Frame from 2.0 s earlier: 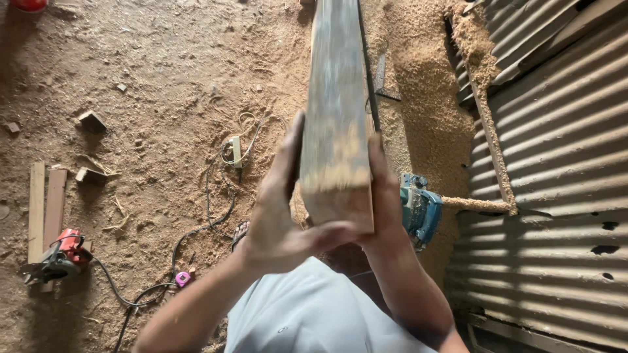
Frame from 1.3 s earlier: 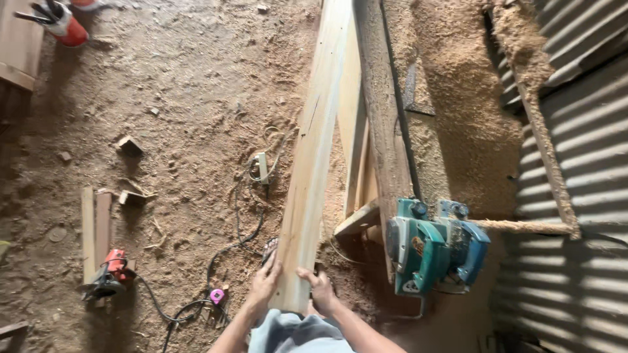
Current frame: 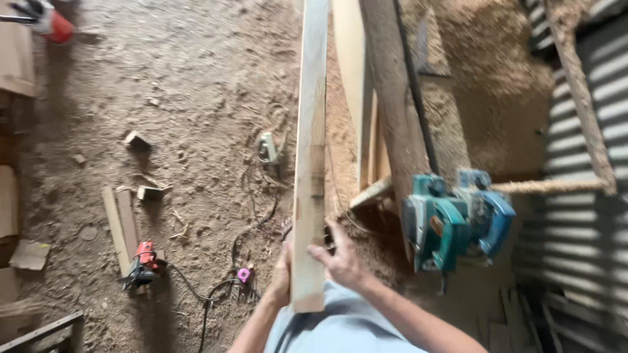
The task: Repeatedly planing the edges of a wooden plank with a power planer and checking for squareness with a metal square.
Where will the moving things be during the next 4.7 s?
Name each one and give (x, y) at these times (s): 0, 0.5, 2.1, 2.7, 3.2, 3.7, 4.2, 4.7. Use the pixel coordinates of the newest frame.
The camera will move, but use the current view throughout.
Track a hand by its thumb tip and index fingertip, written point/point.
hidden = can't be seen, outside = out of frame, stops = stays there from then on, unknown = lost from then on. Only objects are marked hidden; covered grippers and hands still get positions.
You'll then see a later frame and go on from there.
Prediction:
long wooden plank: (312, 127) (366, 153) outside stops
green power planer: (435, 227) (439, 230) hidden hidden hidden hidden outside outside
metal try square: (424, 54) (424, 54) (424, 54) (417, 64) outside outside outside outside
left hand: (288, 248)/(314, 253) (386, 275)/(365, 252) (422, 91)/(440, 81) (452, 92)/(453, 90) outside outside outside outside
right hand: (311, 252)/(327, 223) (447, 236)/(441, 239) unknown

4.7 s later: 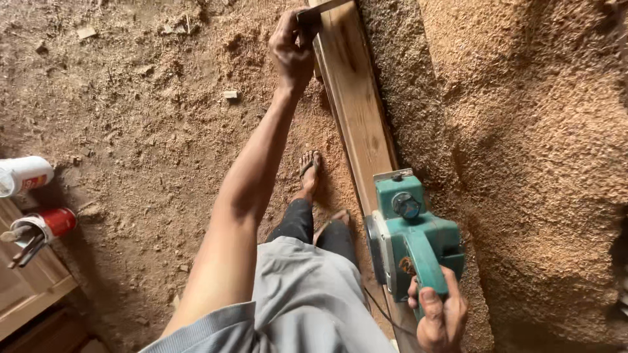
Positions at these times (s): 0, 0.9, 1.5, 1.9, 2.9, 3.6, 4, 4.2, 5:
green power planer: (412, 243) (399, 186) outside (394, 146) (362, 33) (381, 71) (421, 251) (411, 228) outside
metal try square: (324, 9) (326, 7) outside outside outside outside (486, 151) (475, 117) outside
left hand: (310, 25)/(313, 15) (303, 42)/(303, 34) (194, 2)/outside (353, 42)/(397, 48) (212, 3)/(230, 13) outside (447, 215)/(418, 220) (428, 182)/(416, 185) (231, 24)/(216, 11)
right hand: (430, 294)/(419, 284) (425, 227)/(408, 225) outside (402, 169)/(394, 173) (378, 53)/(367, 80) (392, 88)/(388, 106) (431, 300)/(419, 292) (428, 270)/(412, 269) outside

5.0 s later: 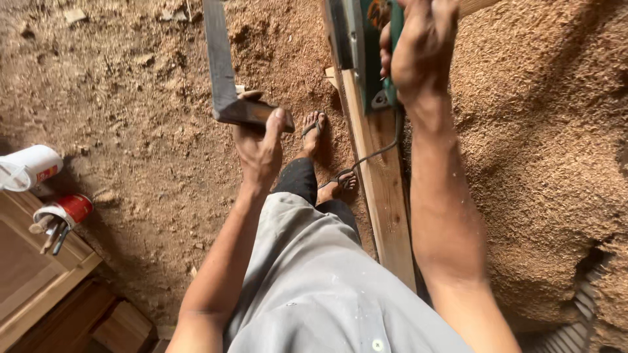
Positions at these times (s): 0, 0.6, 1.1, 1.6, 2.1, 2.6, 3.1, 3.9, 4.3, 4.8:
green power planer: (371, 39) (421, 276) (411, 178) (366, 42) (418, 271) (407, 188) (359, 49) (415, 258) (396, 117) (378, 47)
metal try square: (222, 69) (341, 91) (350, 85) (241, 43) (340, 78) (347, 72) (243, 48) (357, 75) (325, 42) (272, 31)
left hand: (277, 118)/(260, 99) (342, 94)/(344, 91) (337, 97)/(336, 89) (260, 75)/(247, 73) (338, 81)/(343, 76) (335, 83)/(335, 76) (259, 77)/(249, 73) (340, 84)/(343, 79) (305, 77)/(303, 68) (273, 70)/(266, 61)
right hand: outside/(388, 38) (438, 326)/(422, 320) (428, 224)/(413, 229) outside/(377, 16) (433, 320)/(419, 314) (422, 235)/(411, 240) outside/(381, 41) (430, 307)/(416, 301) (415, 156)/(402, 163) (402, 54)/(379, 73)

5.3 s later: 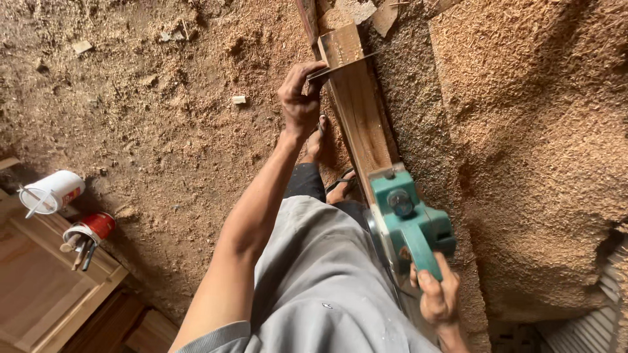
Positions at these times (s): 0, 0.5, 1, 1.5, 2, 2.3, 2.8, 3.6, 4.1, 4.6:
green power planer: (410, 230) (347, 49) (403, 194) (388, 167) (339, 36) (366, 117) (418, 253) (347, 65) (369, 112) (423, 265)
metal try square: (336, 68) (250, 21) (321, 71) (333, 58) (248, 8) (306, 27) (337, 60) (254, 20) (294, 37) (347, 68)
left hand: (324, 77)/(324, 68) (247, 70)/(242, 66) (320, 77)/(326, 70) (320, 73)/(323, 65) (238, 74)/(235, 67) (283, 86)/(277, 77) (322, 74)/(324, 67) (248, 75)/(240, 66) (277, 94)/(272, 81) (323, 87)/(326, 85)
right hand: (426, 276)/(413, 272) (365, 57)/(356, 80) (417, 221)/(405, 225) (396, 193)/(388, 210) (353, 35)/(341, 59) (381, 132)/(368, 140) (432, 297)/(422, 298) (358, 76)/(355, 101) (387, 132)/(372, 140) (437, 305)/(426, 306)

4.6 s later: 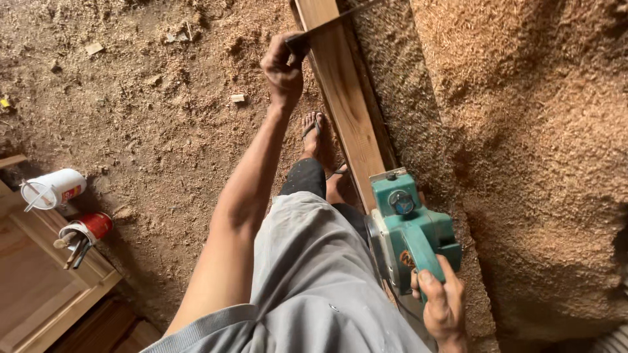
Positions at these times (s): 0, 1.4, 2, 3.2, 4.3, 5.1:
green power planer: (412, 235) (402, 223) (324, 40) (372, 141) (422, 281) (388, 209)
metal try square: (326, 24) (336, 81) (237, 41) (311, 53) (323, 63) (395, 156)
left hand: (303, 47)/(305, 42) (319, 94)/(322, 88) (252, 72)/(241, 62) (301, 80)/(299, 67) (313, 81)/(315, 73) (335, 190)/(367, 168)
right hand: (427, 277)/(417, 281) (417, 269)/(408, 274) (340, 40)/(336, 62) (389, 175)/(381, 188) (436, 327)/(426, 325) (401, 251)/(402, 237)

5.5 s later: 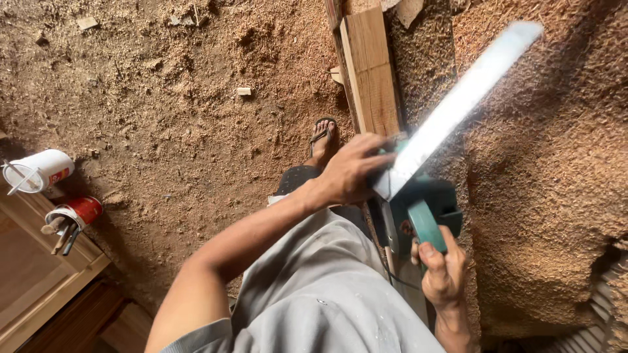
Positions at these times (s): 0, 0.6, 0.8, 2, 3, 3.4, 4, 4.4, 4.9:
green power planer: (417, 206) (384, 55) (380, 17) (425, 236) (432, 311) (423, 252) (404, 151) (436, 303) (425, 258)
metal try square: (446, 118) (230, 54) (239, 50) (362, 39) (382, 126) (399, 125) (292, 98) (361, 105) (373, 105)
left hand: (391, 192)/(396, 164) (272, 97)/(254, 75) (281, 99)/(264, 76) (341, 50)/(344, 49) (356, 139)/(361, 137) (355, 142)/(358, 138) (298, 124)/(292, 118) (351, 114)/(358, 111) (351, 117)/(356, 115)
right hand: (427, 251)/(417, 250) (411, 87)/(396, 92) (404, 29)/(389, 49) (438, 282)/(426, 276) outside/(435, 348) (436, 299)/(425, 298) (428, 154)/(409, 157) (449, 351)/(438, 342) (440, 306)/(428, 302)

